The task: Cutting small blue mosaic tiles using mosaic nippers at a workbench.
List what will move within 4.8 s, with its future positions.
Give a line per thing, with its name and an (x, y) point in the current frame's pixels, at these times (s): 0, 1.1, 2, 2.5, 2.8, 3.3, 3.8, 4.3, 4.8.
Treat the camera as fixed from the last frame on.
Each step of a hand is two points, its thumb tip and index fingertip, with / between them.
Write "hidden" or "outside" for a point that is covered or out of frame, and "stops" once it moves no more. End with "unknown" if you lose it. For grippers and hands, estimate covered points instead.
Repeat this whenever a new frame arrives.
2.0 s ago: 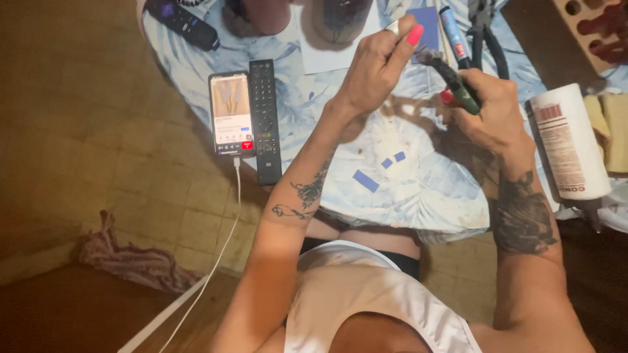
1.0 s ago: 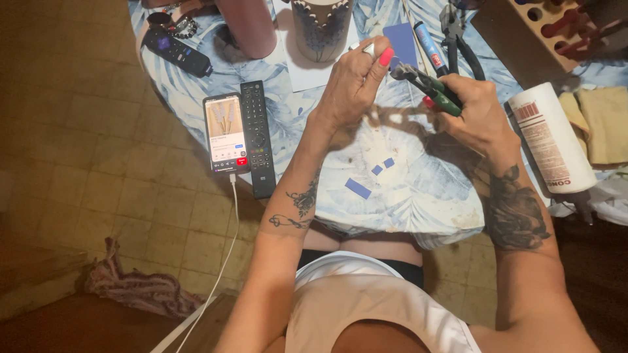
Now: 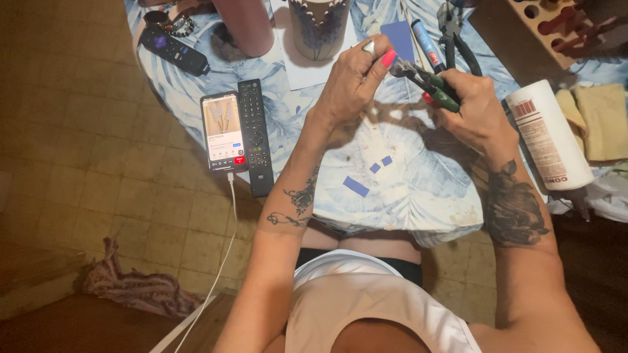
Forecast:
right hand: (428, 98)/(434, 98) (431, 99)/(435, 95) (431, 96)/(440, 97) (424, 96)/(430, 86) (427, 96)/(431, 84) (427, 96)/(433, 86) stops

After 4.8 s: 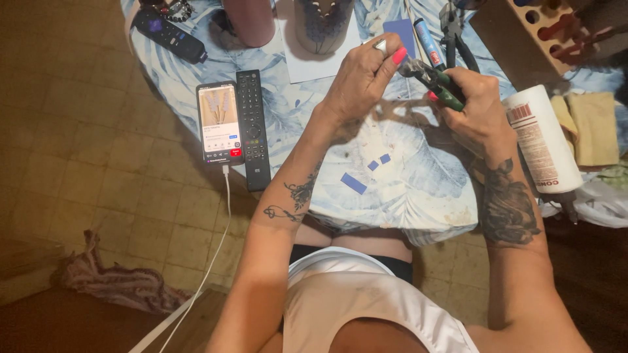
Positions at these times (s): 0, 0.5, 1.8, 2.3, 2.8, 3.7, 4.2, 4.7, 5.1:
green-handled mosaic nippers: (434, 79) (433, 79) (432, 80) (434, 80) (432, 80) (432, 81) (432, 81) (435, 80) (454, 60)
small blue tile piece: (405, 59) (402, 59) hidden hidden hidden hidden hidden hidden (415, 68)
left hand: (401, 53)/(374, 75) (400, 52)/(371, 78) (401, 53)/(374, 77) (400, 52)/(373, 75) (400, 52)/(374, 74) (399, 55)/(378, 70) (399, 55)/(378, 70) (400, 53)/(378, 73) (411, 61)/(399, 70)
right hand: (435, 95)/(439, 85) (434, 96)/(437, 90) (435, 97)/(437, 86) (434, 95)/(439, 88) (429, 95)/(434, 82) (433, 95)/(436, 92) (430, 95)/(436, 89) (436, 93)/(440, 91) (442, 82)/(443, 86)

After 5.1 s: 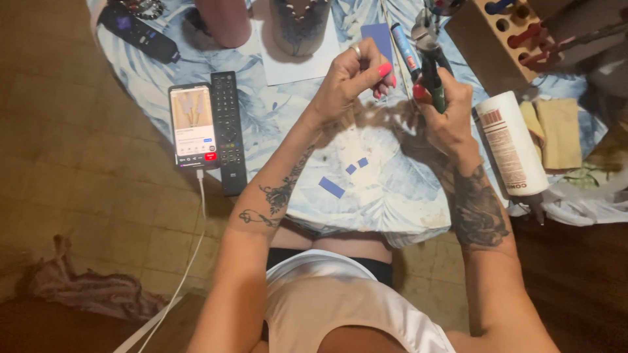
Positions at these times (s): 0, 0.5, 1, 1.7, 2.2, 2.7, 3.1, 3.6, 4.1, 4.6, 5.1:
green-handled mosaic nippers: (430, 67) (450, 62) (455, 60) (421, 80) (428, 73) (461, 59) (460, 58) (417, 73) (409, 81) stops
small blue tile piece: (391, 76) (401, 69) (397, 79) (393, 93) hidden hidden hidden (378, 48) (385, 52) (385, 55) (380, 58)
left hand: (386, 68)/(375, 77) (400, 64)/(410, 64) (394, 60)/(411, 57) (370, 41)/(420, 55) (403, 59)/(411, 68) (415, 79)/(406, 104) (413, 82)/(396, 92) (372, 46)/(366, 71) (376, 49)/(365, 72) (379, 54)/(359, 90) (371, 53)/(358, 68)
right hand: (418, 88)/(420, 92) (409, 97)/(417, 85) (413, 90)/(421, 80) (395, 94)/(409, 78) (411, 87)/(413, 75) (412, 82)/(426, 71) (409, 86)/(419, 77) (416, 96)/(419, 80) (411, 99)/(415, 82) (412, 99)/(416, 80) (420, 100)/(417, 91)

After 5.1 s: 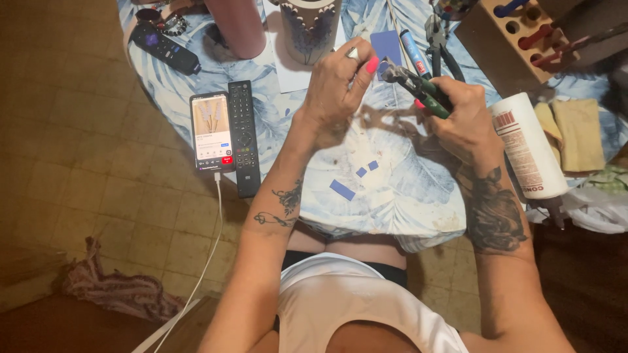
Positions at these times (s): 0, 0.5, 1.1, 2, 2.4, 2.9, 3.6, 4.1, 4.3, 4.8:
small blue tile piece: (382, 65) (385, 70) (385, 65) (387, 71) (387, 72) hidden hidden hidden hidden (388, 76)
left hand: (372, 60)/(361, 75) (379, 64)/(356, 85) (380, 62)/(356, 86) (383, 66)/(362, 86) (382, 68)/(359, 92) (381, 72)/(363, 87) (381, 77)/(364, 91) (383, 82)/(363, 94) (383, 83)/(365, 93) (385, 71)/(361, 91)
right hand: (425, 105)/(423, 96) (419, 109)/(423, 89) (422, 107)/(424, 96) (424, 104)/(426, 94) (426, 103)/(426, 97) (426, 107)/(424, 96) (429, 110)/(428, 104) (428, 115)/(426, 105) (427, 114)/(429, 107) (428, 106)/(429, 101)

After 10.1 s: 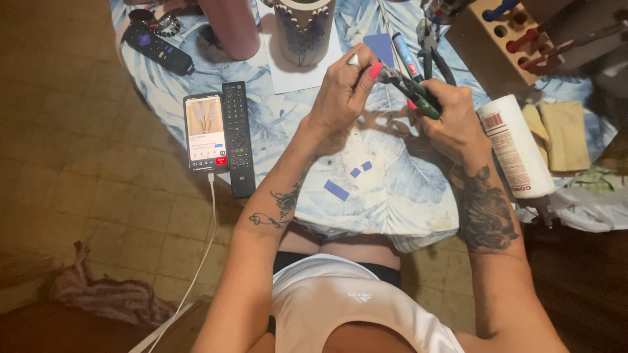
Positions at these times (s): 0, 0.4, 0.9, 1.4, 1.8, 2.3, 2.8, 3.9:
left hand: (377, 67)/(366, 87) (378, 67)/(353, 90) (377, 69)/(353, 88) (378, 70)/(354, 89) (378, 70)/(354, 90) (377, 72)/(357, 88) stops
right hand: (414, 104)/(415, 99) (415, 107)/(415, 92) (420, 109)/(421, 98) (420, 108)/(420, 100) (424, 113)/(421, 100) (426, 110)/(425, 103) (426, 113)/(420, 99) (422, 105)/(422, 94)

